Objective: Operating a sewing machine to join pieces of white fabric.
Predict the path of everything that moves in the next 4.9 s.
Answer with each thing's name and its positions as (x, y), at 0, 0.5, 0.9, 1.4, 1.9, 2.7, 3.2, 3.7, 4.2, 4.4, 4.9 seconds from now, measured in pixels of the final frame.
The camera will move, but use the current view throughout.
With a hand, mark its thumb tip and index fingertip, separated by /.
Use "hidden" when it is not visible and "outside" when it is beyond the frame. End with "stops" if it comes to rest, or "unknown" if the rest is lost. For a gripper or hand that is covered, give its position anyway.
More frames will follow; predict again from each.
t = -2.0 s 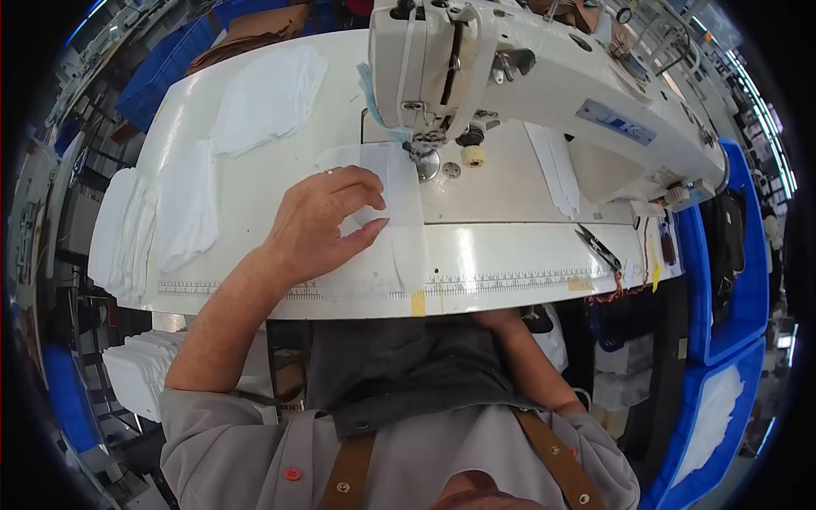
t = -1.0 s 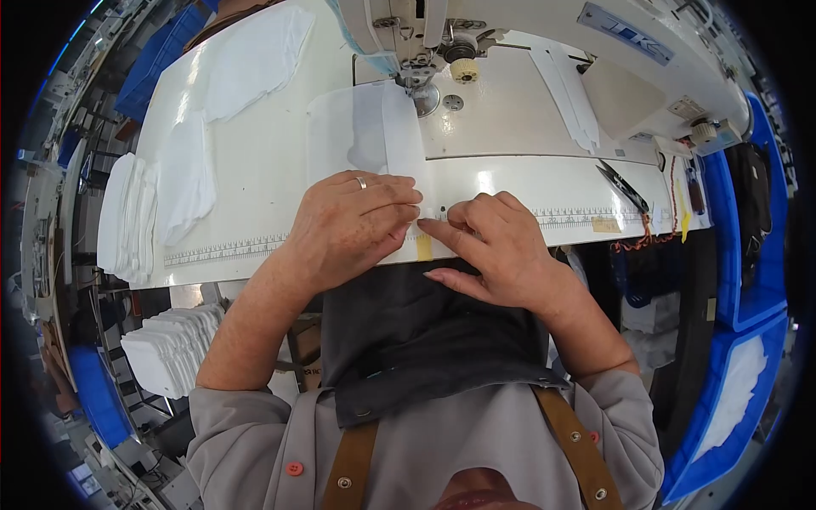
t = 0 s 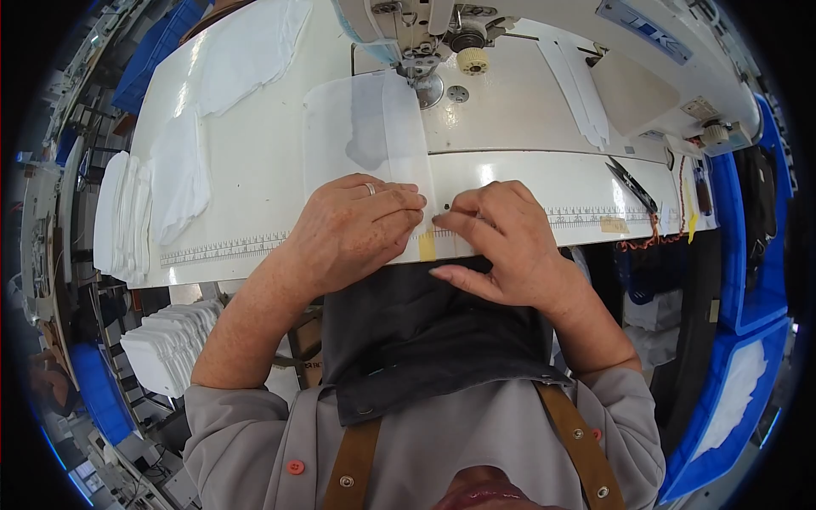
white fabric panel with strip: (367, 156) (360, 156) (358, 149) (350, 121) (345, 86) (331, 49) (317, 162) (314, 190) (262, 154) (221, 68) (246, 42)
left hand: (398, 231)/(415, 218) (402, 180)/(406, 154) (402, 193)/(419, 147) (399, 165)/(411, 124) (395, 154)/(405, 135) (407, 128)/(401, 76) (381, 291)/(384, 233) (378, 287)/(376, 272) (218, 125)/(238, 136) (152, 59)/(165, 67) (274, 41)/(276, 42)
right hand: (442, 281)/(440, 225) (440, 254)/(434, 209) (442, 239)/(442, 217) (439, 201)/(439, 186) (432, 156)/(429, 132) (437, 143)/(432, 109) (437, 155)/(418, 120) (422, 190)/(392, 154) (424, 181)/(397, 127) (421, 180)/(399, 137) (425, 179)/(407, 142)

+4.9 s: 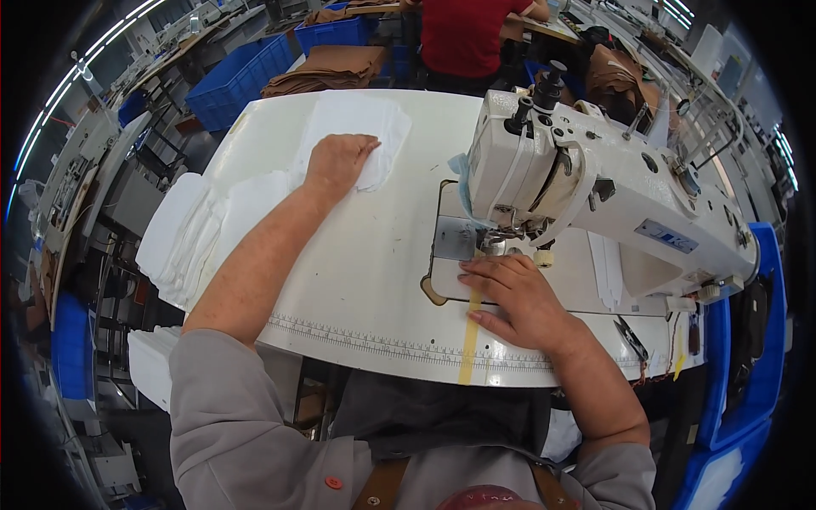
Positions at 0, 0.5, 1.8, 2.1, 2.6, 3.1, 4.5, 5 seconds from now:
white fabric panel with strip: (357, 138) (365, 138) (377, 161) stops
bunch of white fabric strips: (607, 272) (607, 272) (603, 259) (546, 302) (543, 305) (541, 318) (573, 286) (592, 332)
thin bunch of white fabric strips: hidden hidden hidden hidden hidden (597, 329) (634, 331) (675, 345)
left hand: (376, 144)/(375, 143) (391, 159)/(376, 126) (483, 365)/(494, 319) (544, 307)/(537, 283) (546, 337)/(536, 288) (520, 336)/(523, 324) (579, 304)/(576, 288) (588, 349)/(598, 322)
right hand: (473, 316)/(467, 283) (466, 309)/(463, 278) (622, 279)/(627, 264) (555, 335)/(561, 322) (543, 335)/(547, 328) (604, 326)/(604, 321) (638, 329)/(632, 335) (661, 354)/(658, 346)

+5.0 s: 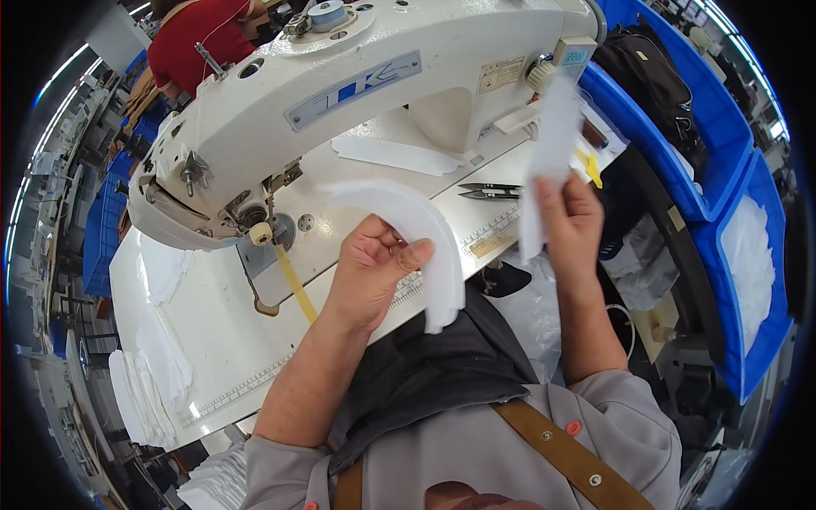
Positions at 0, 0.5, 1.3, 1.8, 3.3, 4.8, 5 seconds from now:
narrow white fabric strip: hidden hidden hidden (382, 199) (326, 321) (338, 305) (369, 283)
bunch of white fabric strips: (418, 229) (387, 220) (357, 188) hidden (364, 191) stops
thin bunch of white fabric strips: (551, 159) (422, 195) (404, 150) (417, 170) (395, 164) hidden hidden
left hand: (422, 250)/(417, 216) (390, 214)/(375, 197) (372, 202)/(335, 170) (404, 211)/(396, 198) (341, 331)/(333, 317) (340, 320)/(345, 313) (255, 328)/(250, 326)
right hand: (539, 181)/(532, 175) (419, 190)/(412, 173) (424, 150)/(420, 144) (414, 216)/(417, 204) (394, 161)/(397, 139) (341, 303)/(343, 300) (366, 276)/(368, 279)

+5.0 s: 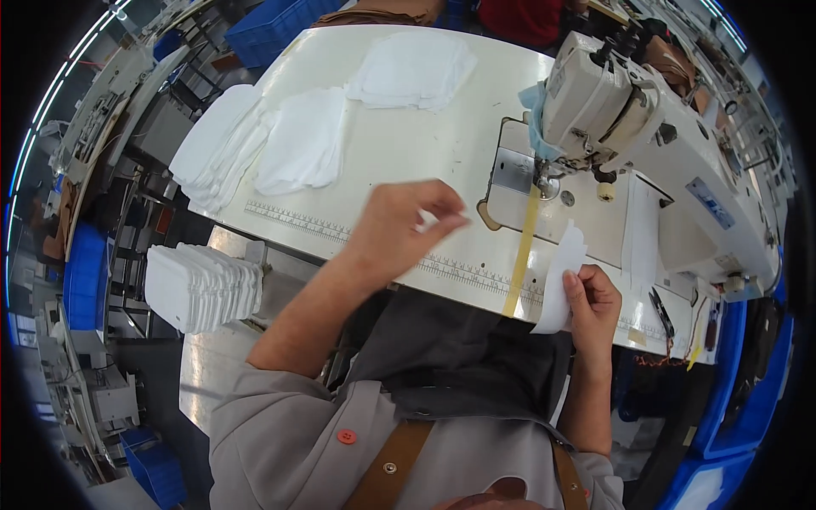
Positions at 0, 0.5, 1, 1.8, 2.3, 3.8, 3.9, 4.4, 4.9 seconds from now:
white fabric panel: (303, 140) (303, 140) (305, 137) (318, 138) (282, 98) (444, 257) stops
narrow white fabric strip: (561, 280) (530, 284) (414, 284) (331, 207) (327, 204) (510, 280) (510, 276) (500, 276) (500, 273)
left hand: (461, 219)/(455, 211) (282, 161)/(277, 156) (300, 176)/(296, 172) (316, 159)/(317, 159) (262, 86)/(268, 82) (517, 248)/(517, 232) (512, 233)/(512, 216) (508, 209)/(506, 204) (506, 212)/(508, 206)
right hand: (566, 275)/(562, 277) (532, 276)/(534, 276) (413, 289)/(409, 271) (345, 209)/(337, 197) (341, 206)/(333, 193) (515, 308)/(512, 287) (518, 317)/(509, 284) (510, 313)/(498, 284) (508, 314)/(496, 285)

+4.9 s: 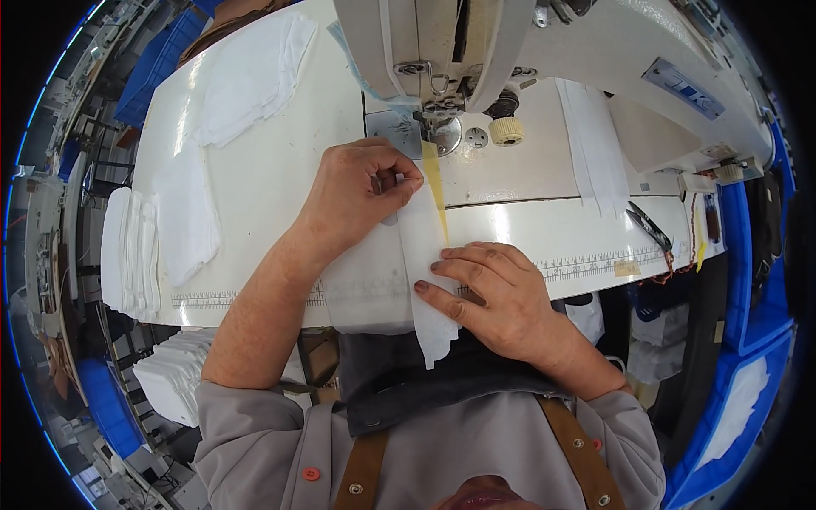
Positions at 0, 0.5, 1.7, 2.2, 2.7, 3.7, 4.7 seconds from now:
white fabric panel: (376, 255) (376, 255) (381, 208) (382, 207) (380, 196) (379, 191) (378, 168)
narrow white fabric strip: (427, 265) (426, 263) (427, 208) (426, 205) (425, 200) (426, 193) (420, 176)
left hand: (410, 186)/(411, 178) (409, 186)/(409, 178) (416, 177)/(421, 142) (415, 171)/(423, 137) (418, 268)/(431, 237) (411, 274)/(433, 262) (421, 204)/(432, 163)
right hand: (454, 310)/(425, 286) (455, 309)/(426, 285) (453, 250)/(430, 222) (450, 247)/(429, 217) (449, 253)/(433, 216) (466, 314)/(461, 276) (460, 262)/(452, 235)

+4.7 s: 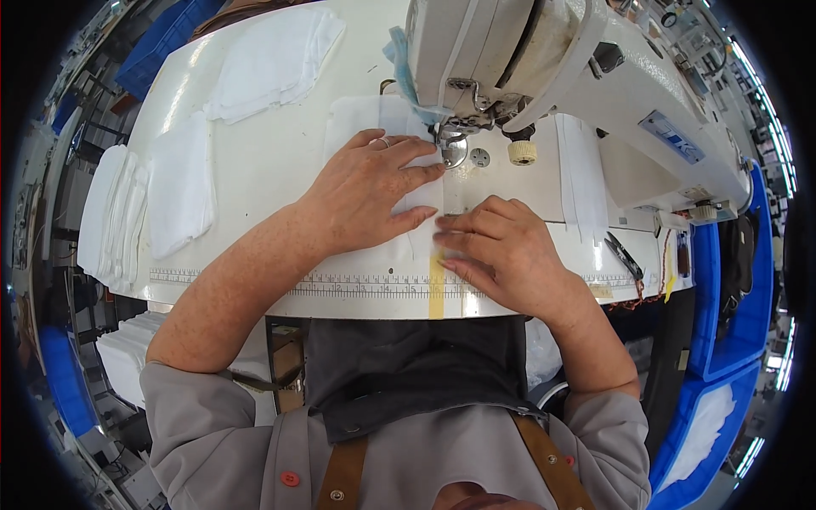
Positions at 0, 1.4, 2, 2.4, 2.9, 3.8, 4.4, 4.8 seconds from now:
white fabric panel: (383, 172) (367, 126) (361, 215) (275, 69) (286, 61) (272, 59) stops
white fabric panel: (181, 182) (181, 182) (181, 182) (181, 182) (181, 182) (185, 182) (82, 144) (283, 172)
narrow white fabric strip: (423, 185) (397, 113) (398, 209) (309, 62) hidden hidden hidden hidden
left hand: (419, 211)/(435, 174) (418, 193)/(420, 155) (351, 148)/(335, 136) (259, 1)/outside (353, 42)/(321, 15) (197, 200)/(196, 195) (54, 159)/(65, 136) (303, 215)/(307, 202)
right hand: (450, 269)/(447, 243) (461, 203)/(455, 163) (436, 232)/(421, 183) (435, 231)/(424, 188) (446, 225)/(430, 184) (394, 252)/(366, 211) (213, 256)/(206, 192) (324, 280)/(316, 226)

